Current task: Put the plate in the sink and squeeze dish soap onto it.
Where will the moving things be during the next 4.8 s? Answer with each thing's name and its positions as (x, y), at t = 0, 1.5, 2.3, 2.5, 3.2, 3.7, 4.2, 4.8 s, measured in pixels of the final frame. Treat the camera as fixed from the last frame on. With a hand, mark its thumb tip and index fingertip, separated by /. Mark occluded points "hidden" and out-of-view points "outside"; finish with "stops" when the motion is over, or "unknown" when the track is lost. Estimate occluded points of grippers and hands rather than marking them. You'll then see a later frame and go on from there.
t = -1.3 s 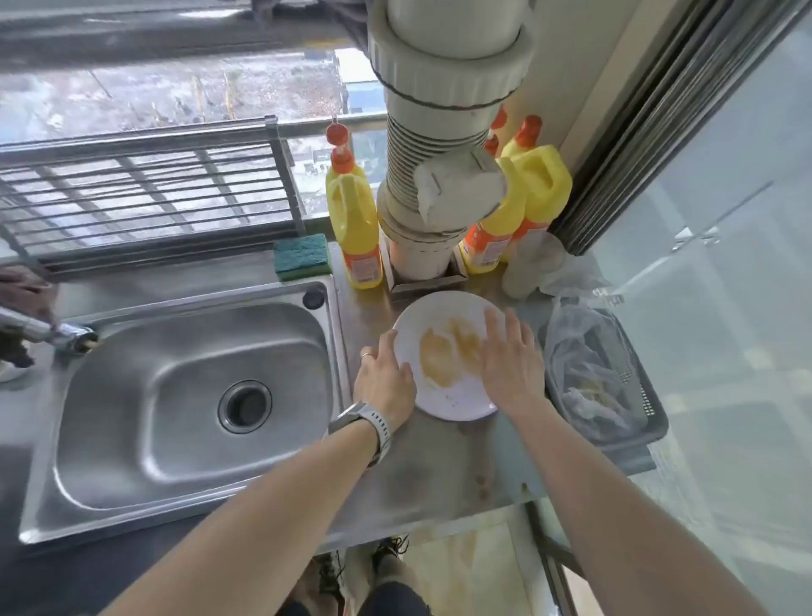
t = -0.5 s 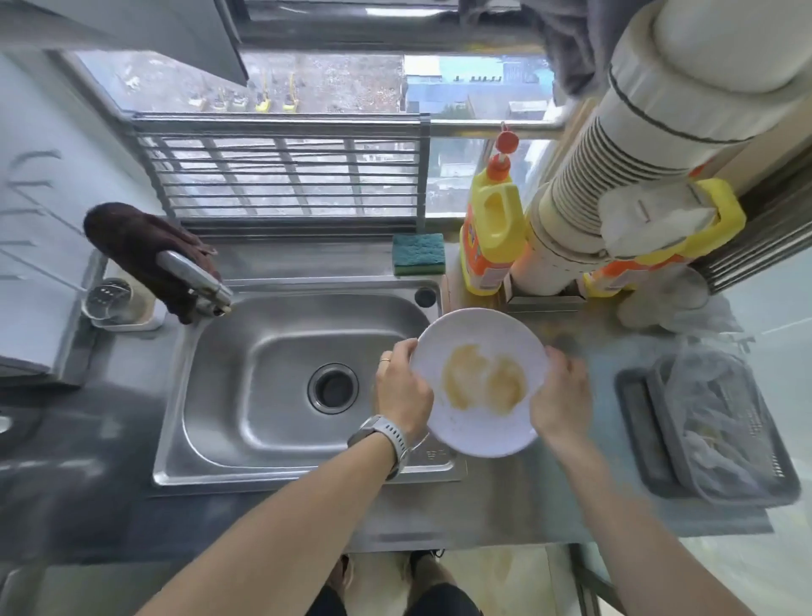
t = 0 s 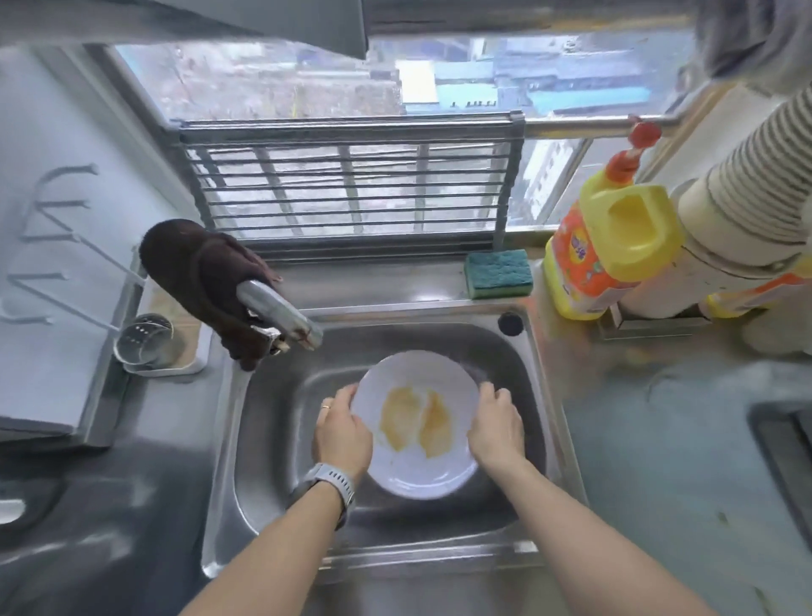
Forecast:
white plate: (417, 424) (435, 419) stops
yellow dish soap bottle: (606, 248) (590, 256) (357, 463) (352, 482) (349, 469) (345, 469) (438, 420) (727, 354)
left hand: (349, 420)/(358, 385) (691, 209)/(654, 212) (302, 495)/(315, 470) (293, 507)/(305, 488) (320, 473)/(333, 435) (319, 476)/(333, 439) (436, 495)/(453, 479) (639, 431)/(647, 415)
right hand: (484, 418)/(484, 393) (657, 226)/(665, 198) (386, 425)/(396, 420) (367, 457)/(366, 457) (361, 435)/(363, 440) (360, 437)/(364, 445) (416, 428)/(429, 459) outside

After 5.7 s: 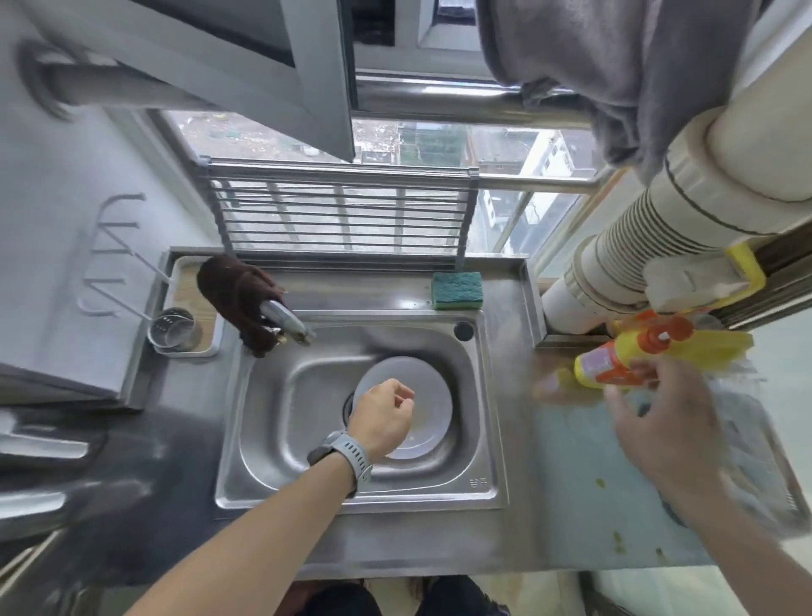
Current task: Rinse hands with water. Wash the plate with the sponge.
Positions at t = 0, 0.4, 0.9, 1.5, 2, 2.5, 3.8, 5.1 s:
green sponge: (457, 291) (457, 291) (457, 291) (457, 291) (457, 291) (457, 291) (457, 291) (382, 419)
left hand: (407, 397)/(411, 396) (339, 396)/(343, 399) (279, 345)/(280, 348) (277, 347)/(275, 349) (284, 340)/(274, 328) (281, 338)/(269, 328) (343, 387)/(352, 401) (351, 420)/(351, 419)
right hand: (610, 393)/(633, 372) (358, 372)/(365, 362) (281, 354)/(277, 342) (272, 346)/(283, 328) (295, 355)/(289, 357) (277, 346)/(282, 345) (441, 312)/(442, 289) (383, 425)/(385, 401)

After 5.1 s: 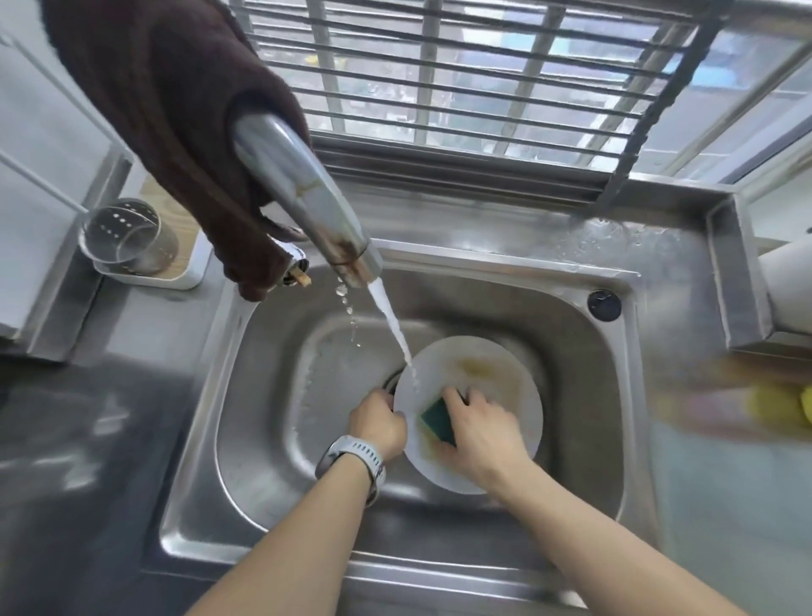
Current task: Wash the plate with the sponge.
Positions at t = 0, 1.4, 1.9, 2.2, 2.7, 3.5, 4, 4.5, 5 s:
white plate: (467, 409) (439, 404) (431, 393) (435, 399) (435, 402) (439, 394) (435, 407) (447, 409) (453, 415)
green sponge: (441, 420) (433, 427) (424, 384) (411, 402) (453, 400) (408, 411) (434, 357) (428, 431) (436, 356)
left hand: (396, 416)/(396, 413) (372, 409)/(366, 405) (365, 410)/(358, 405) (368, 417)/(367, 413) (374, 404)/(372, 403) (359, 363)/(374, 369) (356, 363)/(369, 389) (367, 366)/(382, 394) (363, 365)/(387, 381)
right hand: (445, 432)/(451, 395) (438, 434)/(443, 395) (425, 394)/(438, 363) (416, 410)/(422, 375) (454, 405)/(472, 379) (406, 424)/(413, 377) (434, 367)/(442, 326) (424, 438)/(431, 390) (436, 365)/(443, 318)

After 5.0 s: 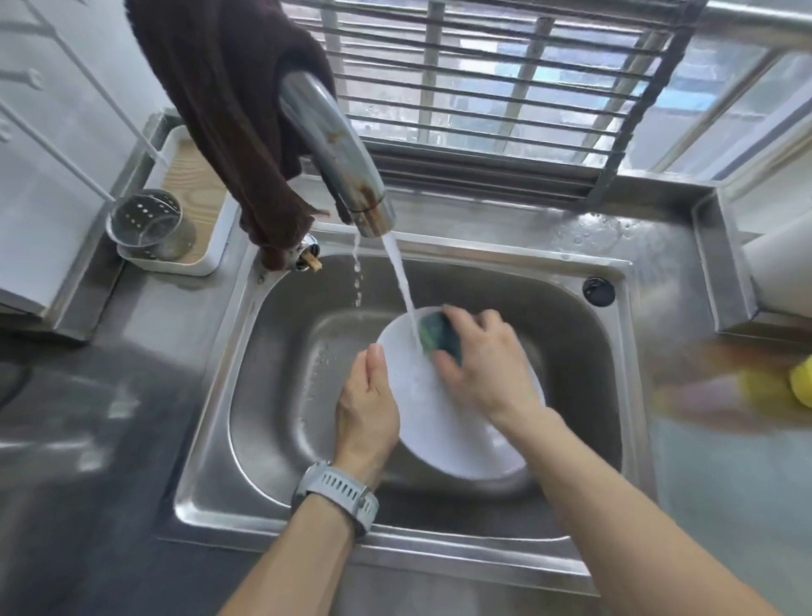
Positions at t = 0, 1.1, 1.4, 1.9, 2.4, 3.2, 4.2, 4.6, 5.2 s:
white plate: (457, 392) (447, 364) (440, 378) (441, 391) (447, 391) (452, 368) (446, 382) (433, 388) (461, 395)
green sponge: (440, 335) (409, 389) (482, 366) (463, 375) (432, 349) (408, 394) (419, 404) (470, 382) (408, 381)
left hand: (370, 345)/(393, 363) (372, 329)/(389, 351) (395, 366)/(390, 354) (366, 351)/(392, 364) (358, 346)/(369, 343) (375, 329)/(401, 356) (370, 338)/(395, 352) (350, 337)/(378, 343) (368, 341)/(391, 353)
right hand: (440, 348)/(446, 304) (397, 406)/(405, 356) (479, 370)/(495, 335) (458, 384)/(469, 346) (426, 360)/(434, 318) (396, 410)/(405, 356) (414, 423)/(418, 371) (465, 391)/(473, 346) (405, 394)/(403, 344)

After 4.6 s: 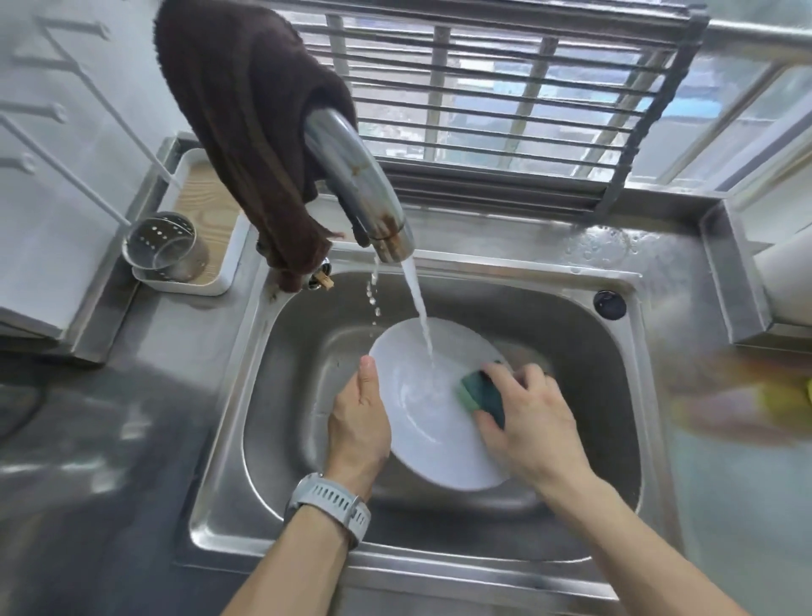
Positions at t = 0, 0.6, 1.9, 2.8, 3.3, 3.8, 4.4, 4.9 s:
white plate: (445, 404) (474, 411) (441, 386) (418, 374) (431, 405) (455, 410) (447, 421) (441, 384)
green sponge: (482, 398) (429, 402) (501, 392) (526, 284) (511, 355) (521, 366) (443, 305) (494, 377)
left hand: (362, 354)/(389, 360) (380, 358)/(402, 369) (384, 366)/(389, 367) (401, 441)/(413, 446) (380, 373)/(421, 426) (408, 369)/(421, 363) (392, 348)/(418, 362) (382, 366)/(406, 354)
right hand: (478, 407)/(484, 361) (419, 411)/(415, 361) (500, 433)/(506, 384) (486, 313)/(487, 282) (490, 360)/(507, 342) (508, 371)/(527, 371) (420, 340)/(431, 306) (487, 404)/(519, 389)

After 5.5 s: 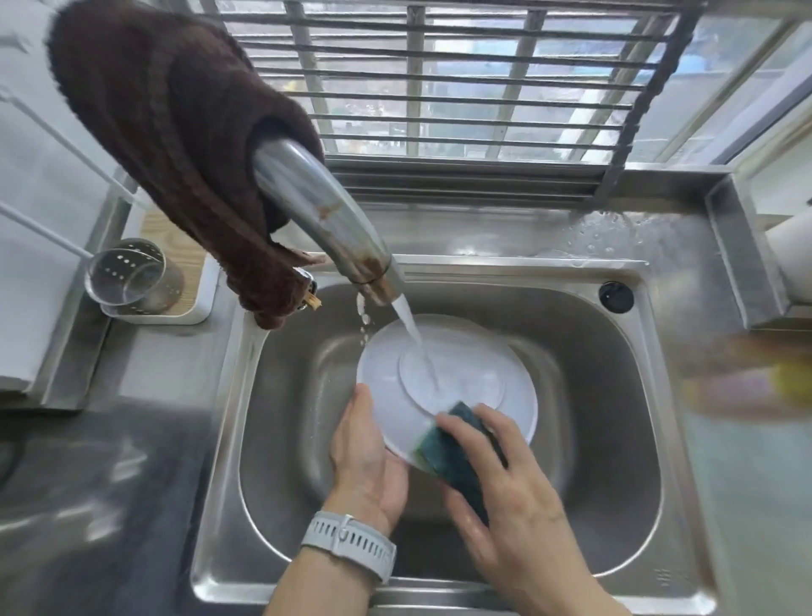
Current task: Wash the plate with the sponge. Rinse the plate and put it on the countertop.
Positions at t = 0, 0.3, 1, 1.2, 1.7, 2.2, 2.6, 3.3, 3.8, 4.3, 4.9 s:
white plate: (447, 391) (441, 401) (438, 410) (429, 401) (448, 398) (462, 407) (457, 396) (433, 391) (445, 383) (450, 408) (448, 417)
green sponge: (457, 453) (510, 364) (532, 408) (552, 393) stops
left hand: (367, 382)/(401, 382) (366, 384)/(395, 382) (448, 474)/(468, 457) (429, 483)/(456, 456) (399, 396)/(351, 364) (366, 366)/(393, 376) (357, 364)/(380, 359) (374, 367)/(378, 370) (382, 345)/(389, 360) (361, 383)/(375, 414) (400, 387)/(440, 395)
right hand: (447, 494)/(444, 415) (499, 353)/(517, 329) (517, 393)/(542, 373) (518, 341)/(515, 357) (508, 372)/(499, 365) (394, 432)/(387, 370) (404, 390)/(399, 336) (469, 357)/(481, 303) (504, 385)/(494, 381) (506, 358)/(499, 381) (422, 448)/(407, 390)

